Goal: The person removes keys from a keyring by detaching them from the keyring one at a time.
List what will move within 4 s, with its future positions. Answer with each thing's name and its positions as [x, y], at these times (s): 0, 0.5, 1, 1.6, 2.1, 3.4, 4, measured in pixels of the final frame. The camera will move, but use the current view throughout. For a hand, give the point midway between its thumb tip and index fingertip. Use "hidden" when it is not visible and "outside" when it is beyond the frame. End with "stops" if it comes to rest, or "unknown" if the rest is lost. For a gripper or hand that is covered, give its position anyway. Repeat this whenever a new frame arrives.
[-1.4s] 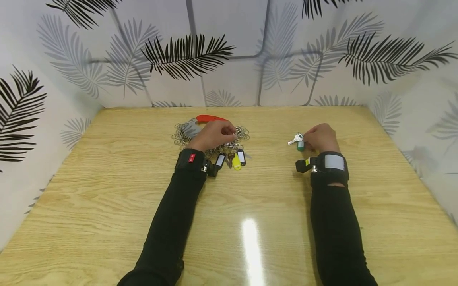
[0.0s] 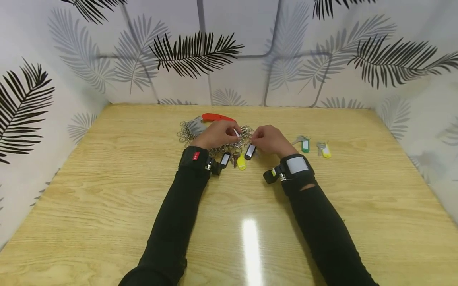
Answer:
key with black tag: [250, 150] [259, 145] [257, 141] stops
right hand: [252, 142] [252, 137] [252, 135] [248, 134] stops

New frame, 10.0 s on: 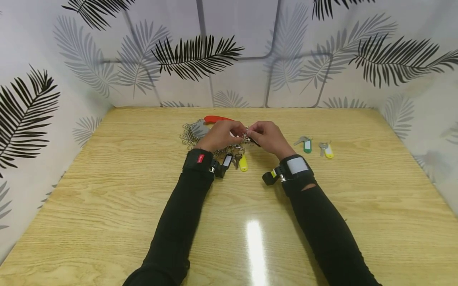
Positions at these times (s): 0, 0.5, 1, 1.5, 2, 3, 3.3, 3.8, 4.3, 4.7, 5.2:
key with black tag: [254, 141] [253, 140] [252, 140] [253, 140] [250, 140] [252, 141] [252, 141] [259, 139] [285, 134] [298, 139] [295, 144]
right hand: [247, 134] [246, 133] [246, 133] [247, 133] [246, 133] [246, 134] [246, 133] [255, 131] [278, 127] [291, 131] [292, 132]

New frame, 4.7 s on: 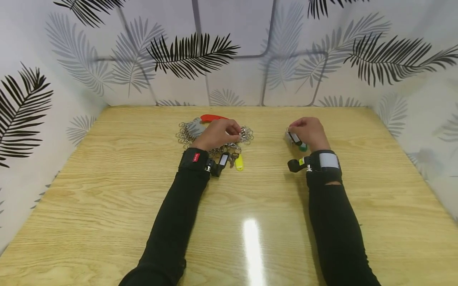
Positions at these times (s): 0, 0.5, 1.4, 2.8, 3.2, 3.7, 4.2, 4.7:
key with yellow tag: [239, 161] [239, 161] [239, 161] [239, 159] [241, 146] [241, 142] [243, 142] [246, 142]
right hand: [287, 129] [288, 130] [248, 145] [241, 148] [243, 135] stops

